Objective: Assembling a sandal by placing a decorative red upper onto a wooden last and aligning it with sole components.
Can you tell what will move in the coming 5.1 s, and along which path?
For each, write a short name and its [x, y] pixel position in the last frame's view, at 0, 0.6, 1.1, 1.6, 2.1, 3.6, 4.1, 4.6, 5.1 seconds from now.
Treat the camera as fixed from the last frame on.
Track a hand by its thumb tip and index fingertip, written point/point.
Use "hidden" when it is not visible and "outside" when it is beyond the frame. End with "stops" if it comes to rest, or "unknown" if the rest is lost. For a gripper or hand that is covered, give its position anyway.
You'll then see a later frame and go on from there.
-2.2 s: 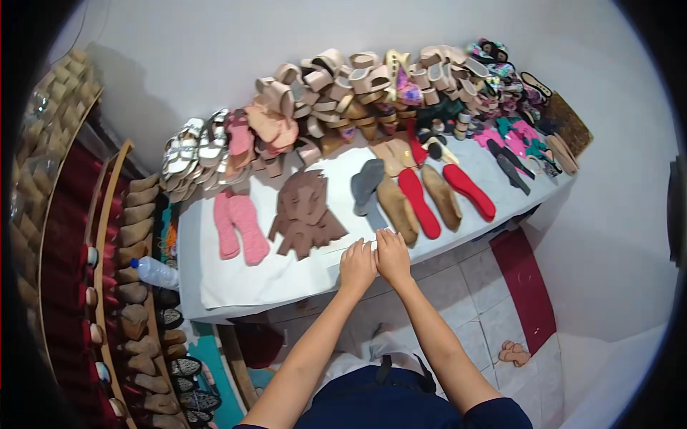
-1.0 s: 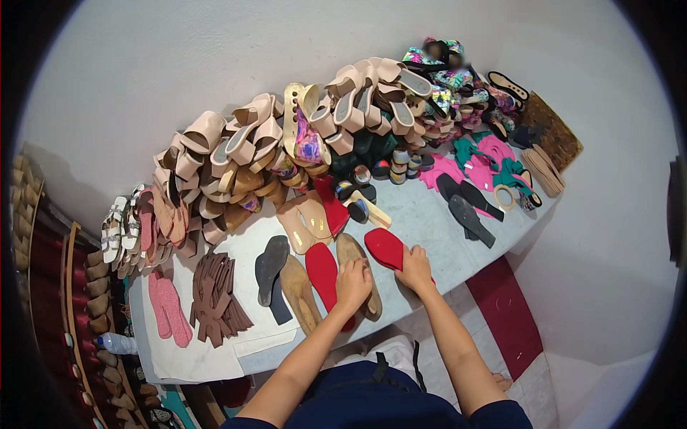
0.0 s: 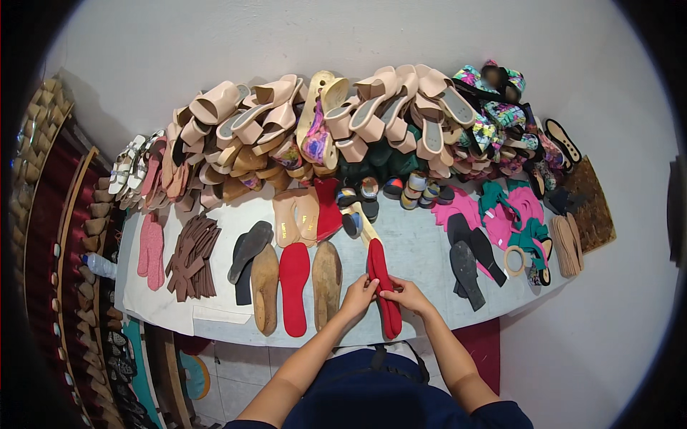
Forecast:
red insole: [386, 287] [390, 287] [393, 280] [396, 274] [395, 270] [409, 272] [380, 275] [324, 273] [275, 275]
red insole: [378, 290] [382, 289] [402, 281] [383, 274] [382, 266] [378, 280] [363, 280] stops
left hand: [375, 279]/[368, 273] [382, 279]/[380, 275] [369, 275]/[366, 268] [398, 286]/[382, 269] [388, 270]/[378, 273] [383, 286]/[368, 268] [368, 284]/[354, 274] [305, 260]/[330, 261] [261, 255]/[300, 255]
right hand: [383, 293]/[385, 278] [381, 291]/[389, 263] [414, 276]/[393, 276] [394, 272]/[383, 265] [392, 269]/[388, 257] [420, 268]/[396, 265] [387, 264]/[379, 261] [334, 275]/[342, 261] [290, 288]/[294, 265]

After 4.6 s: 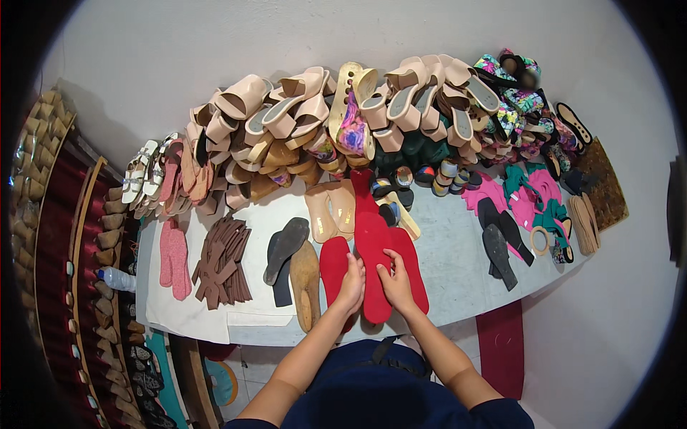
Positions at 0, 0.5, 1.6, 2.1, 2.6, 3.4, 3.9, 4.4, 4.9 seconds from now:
red insole: [374, 265] [327, 271] [317, 265] [319, 289] [336, 253] hidden hidden hidden hidden
wooden shoe last: [370, 272] [364, 269] [336, 262] [323, 257] [323, 262] [332, 281] [334, 295] [337, 298] [340, 298]
red patterned sandal upper: [364, 193] [364, 193] [364, 193] [362, 201] [345, 194] [327, 252] [330, 266] [330, 269] [334, 271]
left hand: [349, 254]/[371, 253] [299, 253]/[340, 250] [305, 240]/[336, 239] [298, 241]/[336, 241] [297, 244]/[337, 246] [320, 259]/[350, 268] [323, 274]/[353, 284] [319, 276]/[347, 279] [319, 281]/[343, 282]
right hand: [378, 266]/[384, 251] [337, 283]/[340, 260] unknown

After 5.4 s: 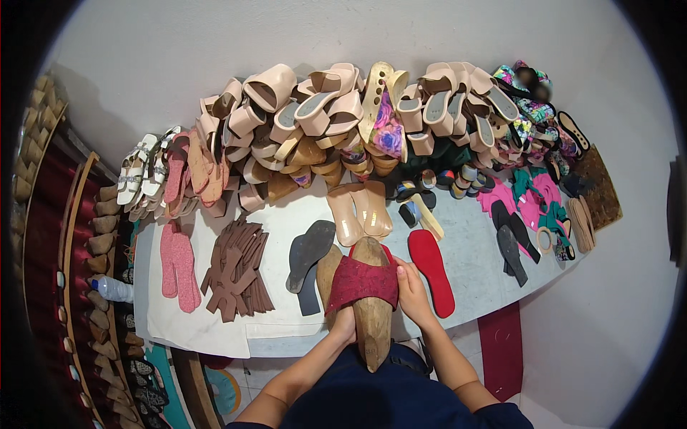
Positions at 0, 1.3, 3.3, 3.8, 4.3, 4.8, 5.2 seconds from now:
wooden shoe last: [371, 304] [377, 305] [389, 309] [389, 314] [388, 317] [383, 313] [381, 311]
red patterned sandal upper: [364, 281] [370, 285] [397, 280] [388, 286] [391, 290] [384, 288] [383, 287]
left hand: [351, 286]/[369, 285] [362, 285]/[372, 279] [378, 298]/[380, 282] [355, 291]/[357, 293] [362, 296]/[370, 283] [360, 278]/[361, 279] [358, 277]/[369, 274]
right hand: [399, 269]/[391, 261] [406, 258]/[415, 240] [393, 240]/[386, 251] [394, 249]/[386, 257] [393, 251]/[384, 258] [383, 249]/[376, 257] [378, 246]/[369, 253]

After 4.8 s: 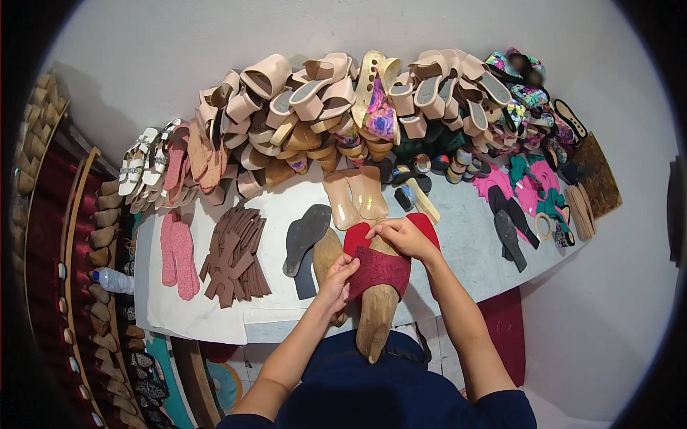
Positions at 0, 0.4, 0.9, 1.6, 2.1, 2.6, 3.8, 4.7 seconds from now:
wooden shoe last: [379, 295] [376, 293] [371, 288] [369, 277] [370, 281] [374, 282] stops
red patterned sandal upper: [380, 270] [378, 269] [373, 262] [374, 250] [369, 257] [374, 256] stops
left hand: [355, 259]/[356, 261] [353, 259]/[365, 256] [354, 252]/[368, 250] [363, 237]/[392, 243] [348, 240]/[385, 246] [345, 243]/[380, 245] [367, 237]/[385, 243] [353, 229]/[393, 241]
right hand: [377, 229]/[371, 238] [372, 225]/[364, 234] [362, 223]/[355, 232] [363, 213]/[355, 221] [357, 220]/[353, 220] [359, 224]/[369, 219] [363, 224]/[368, 231] [362, 224]/[356, 224]

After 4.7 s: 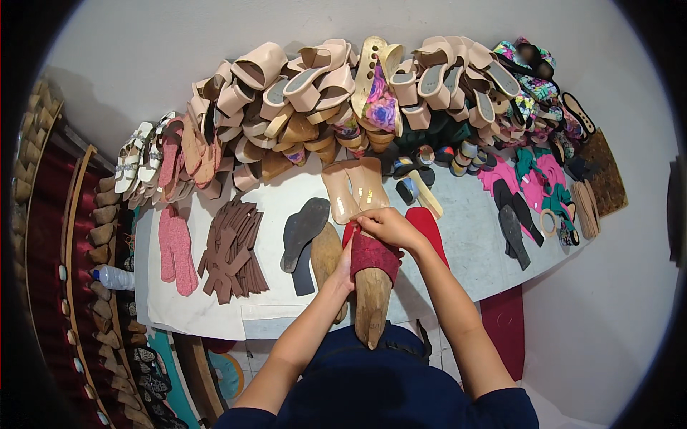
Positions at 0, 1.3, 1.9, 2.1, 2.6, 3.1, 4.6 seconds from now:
red insole: hidden hidden hidden hidden [315, 204] [317, 240] [361, 243]
wooden shoe last: [374, 282] [373, 284] [367, 284] [368, 282] [347, 251] [395, 257] [390, 237]
red patterned sandal upper: [375, 255] [374, 255] [369, 255] [369, 255] [336, 221] [302, 205] [359, 215]
left hand: [352, 224]/[394, 236] [370, 225]/[382, 229] [341, 230]/[373, 236] [342, 231]/[386, 240] [304, 209]/[343, 206] [272, 199]/[315, 192] [348, 244]/[348, 236]
right hand: [362, 220]/[356, 219] [360, 222]/[350, 218] [353, 225]/[349, 229] [352, 223]/[347, 227] [351, 280]/[361, 231] [396, 276]/[404, 243] [376, 237]/[374, 226]

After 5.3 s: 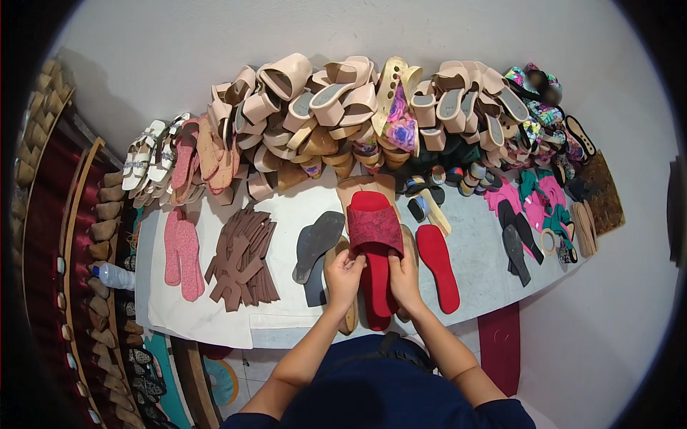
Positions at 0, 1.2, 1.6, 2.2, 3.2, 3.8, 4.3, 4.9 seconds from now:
red patterned sandal upper: [375, 228] [371, 230] [370, 230] [365, 234] [367, 236] [370, 233] [364, 232] [355, 227]
left hand: [362, 256]/[363, 247] [359, 257]/[354, 250] [364, 252]/[361, 246] [354, 249]/[351, 231] [347, 247]/[346, 234] [351, 249]/[346, 232] [357, 244]/[353, 231] [360, 244]/[362, 251]
right hand: [393, 252]/[393, 240] [391, 253]/[390, 243] [388, 255]/[390, 246] [382, 259]/[383, 252] [389, 258]/[389, 245] [390, 254]/[391, 242] [383, 258]/[385, 244] [382, 249]/[381, 237]

